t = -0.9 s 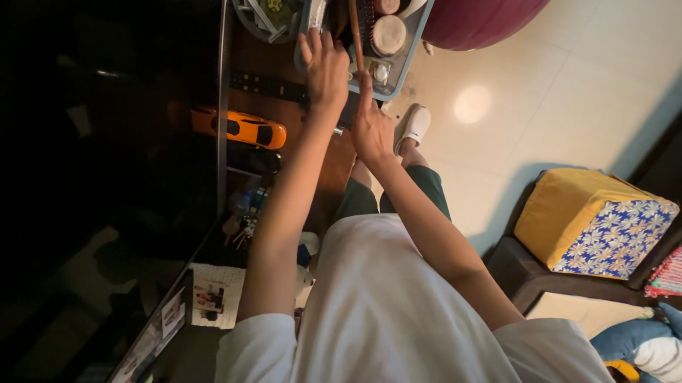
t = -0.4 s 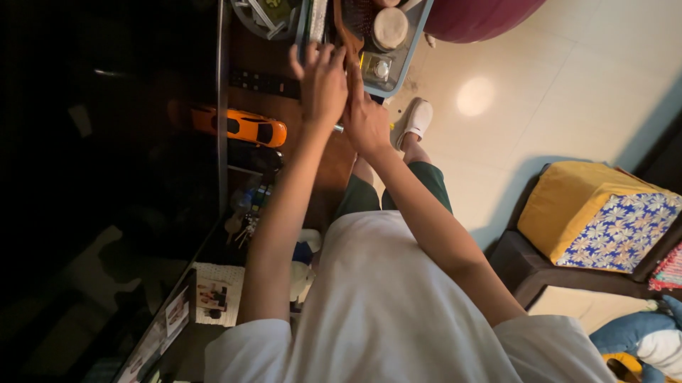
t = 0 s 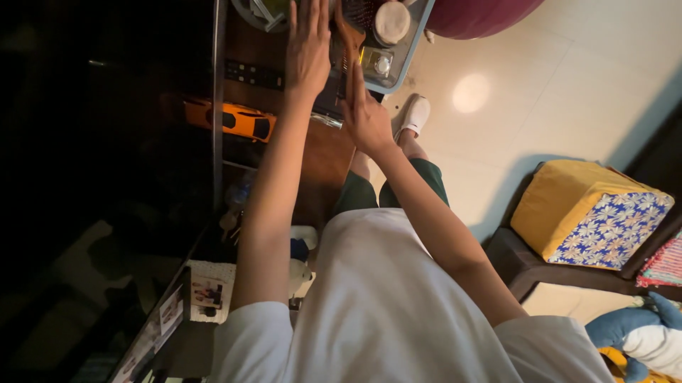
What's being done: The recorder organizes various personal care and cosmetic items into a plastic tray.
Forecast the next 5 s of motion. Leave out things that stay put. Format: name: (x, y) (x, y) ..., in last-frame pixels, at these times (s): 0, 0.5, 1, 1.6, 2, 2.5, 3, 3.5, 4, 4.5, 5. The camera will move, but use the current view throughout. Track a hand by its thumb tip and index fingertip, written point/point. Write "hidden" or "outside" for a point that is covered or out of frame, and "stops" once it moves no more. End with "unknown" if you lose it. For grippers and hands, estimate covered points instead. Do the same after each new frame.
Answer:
wooden paddle hairbrush: (352, 30) (346, 14) stops
small silver cosmetic tube: (326, 120) (326, 120) (333, 128) (344, 125) (362, 114) (411, 90) outside outside outside outside outside
left hand: (327, 25)/outside (328, 70)/(313, 35) (320, 133)/(325, 116) (343, 134)/(341, 118) (353, 106)/(366, 87) (381, 105)/(382, 86) (399, 38)/(411, 1) (412, 13)/outside outside outside outside
right hand: (343, 101)/(362, 58) (383, 114)/(381, 106) (343, 138)/(346, 121) (342, 147)/(344, 130) (370, 124)/(355, 118) (396, 98)/(399, 79) outside outside outside outside outside

